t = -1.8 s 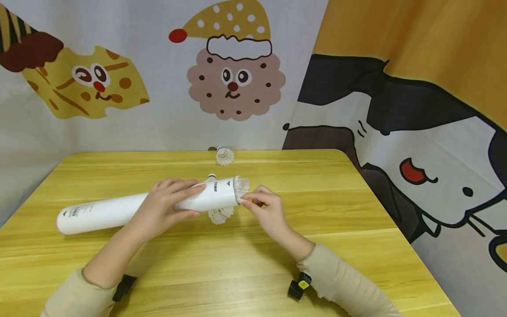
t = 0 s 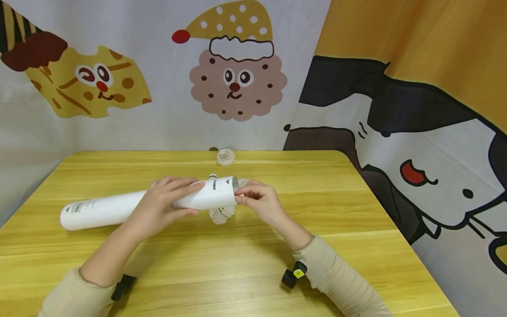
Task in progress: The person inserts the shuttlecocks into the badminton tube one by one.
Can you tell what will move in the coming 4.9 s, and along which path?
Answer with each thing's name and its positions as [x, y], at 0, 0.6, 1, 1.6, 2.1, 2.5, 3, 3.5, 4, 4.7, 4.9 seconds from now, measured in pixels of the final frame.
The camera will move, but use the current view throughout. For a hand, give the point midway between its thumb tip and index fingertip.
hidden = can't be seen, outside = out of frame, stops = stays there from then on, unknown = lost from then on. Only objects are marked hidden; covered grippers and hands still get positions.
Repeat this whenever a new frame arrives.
white badminton tube: [148, 204] [141, 200] [136, 197] [130, 196] [126, 193] [122, 193] [122, 193] [122, 194] [126, 195] stops
white feather shuttlecock: [242, 183] [242, 183] [242, 183] [242, 183] [242, 183] [237, 189] [239, 186] [241, 171] [232, 169] [219, 174] [217, 175]
left hand: [200, 201] [191, 192] [184, 187] [178, 184] [174, 183] [172, 182] [173, 182] [173, 182] [176, 185] stops
right hand: [237, 198] [249, 183] [252, 179] [250, 179] [249, 183] [250, 184] [252, 181] [257, 168] [244, 164] [227, 167] [221, 167]

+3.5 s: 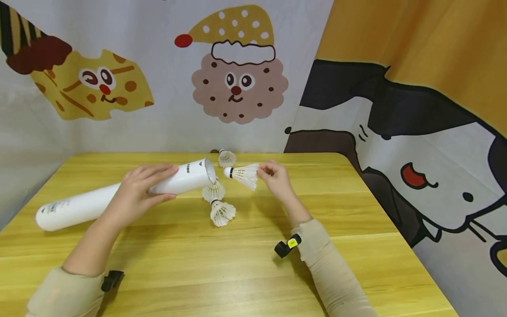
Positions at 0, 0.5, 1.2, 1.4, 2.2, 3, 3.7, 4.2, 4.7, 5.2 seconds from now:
white feather shuttlecock: [243, 174] [234, 173] [222, 177] [220, 177] [217, 177] hidden hidden hidden hidden hidden
right hand: [258, 171] [245, 167] [228, 169] [223, 170] [215, 172] [212, 175] [230, 185] [236, 203] [235, 213] [235, 214]

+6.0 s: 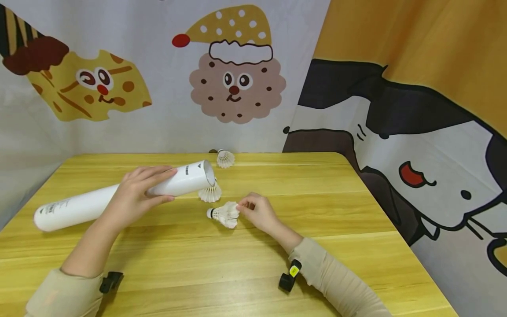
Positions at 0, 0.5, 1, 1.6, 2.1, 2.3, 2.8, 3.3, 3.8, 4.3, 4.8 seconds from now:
white feather shuttlecock: [225, 214] [232, 201] [238, 187] [226, 174] [217, 176] [215, 175] [213, 173] [211, 172] hidden hidden hidden
right hand: [238, 208] [247, 195] [253, 183] [241, 169] [226, 173] [224, 173] [218, 173] [215, 173] [210, 174] [209, 174] [214, 170]

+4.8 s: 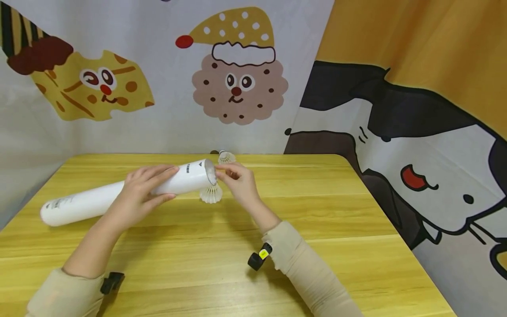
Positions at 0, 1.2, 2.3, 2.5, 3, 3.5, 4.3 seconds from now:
white feather shuttlecock: [211, 193] [211, 193] [213, 193] [213, 194] [221, 188] [232, 172] [223, 165]
right hand: [216, 171] [225, 191] [225, 192] [226, 192] [235, 186] [247, 173] [238, 162]

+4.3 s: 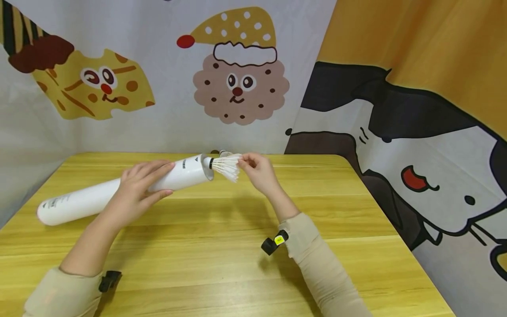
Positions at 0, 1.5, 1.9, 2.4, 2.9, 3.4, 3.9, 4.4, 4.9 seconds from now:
white feather shuttlecock: [225, 166] [211, 171] [210, 171] hidden hidden hidden hidden hidden hidden
right hand: [239, 162] [211, 168] [208, 169] [207, 171] [212, 167] [231, 159] [236, 158] stops

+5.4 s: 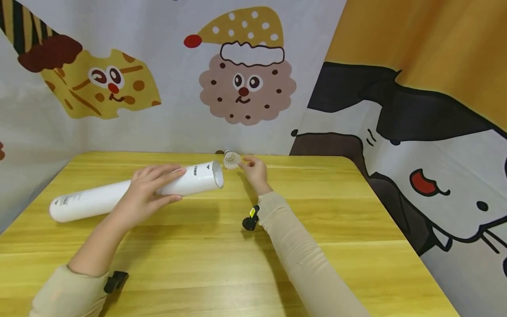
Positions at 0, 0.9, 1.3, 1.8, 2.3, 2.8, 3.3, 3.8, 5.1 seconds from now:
white feather shuttlecock: [231, 159] [231, 158] [231, 159] [236, 161] [238, 158] [246, 156] [251, 168] [248, 179] [232, 181]
right hand: [242, 161] [240, 161] [243, 161] [246, 162] [248, 159] [258, 157] [263, 168] [258, 177] [230, 181]

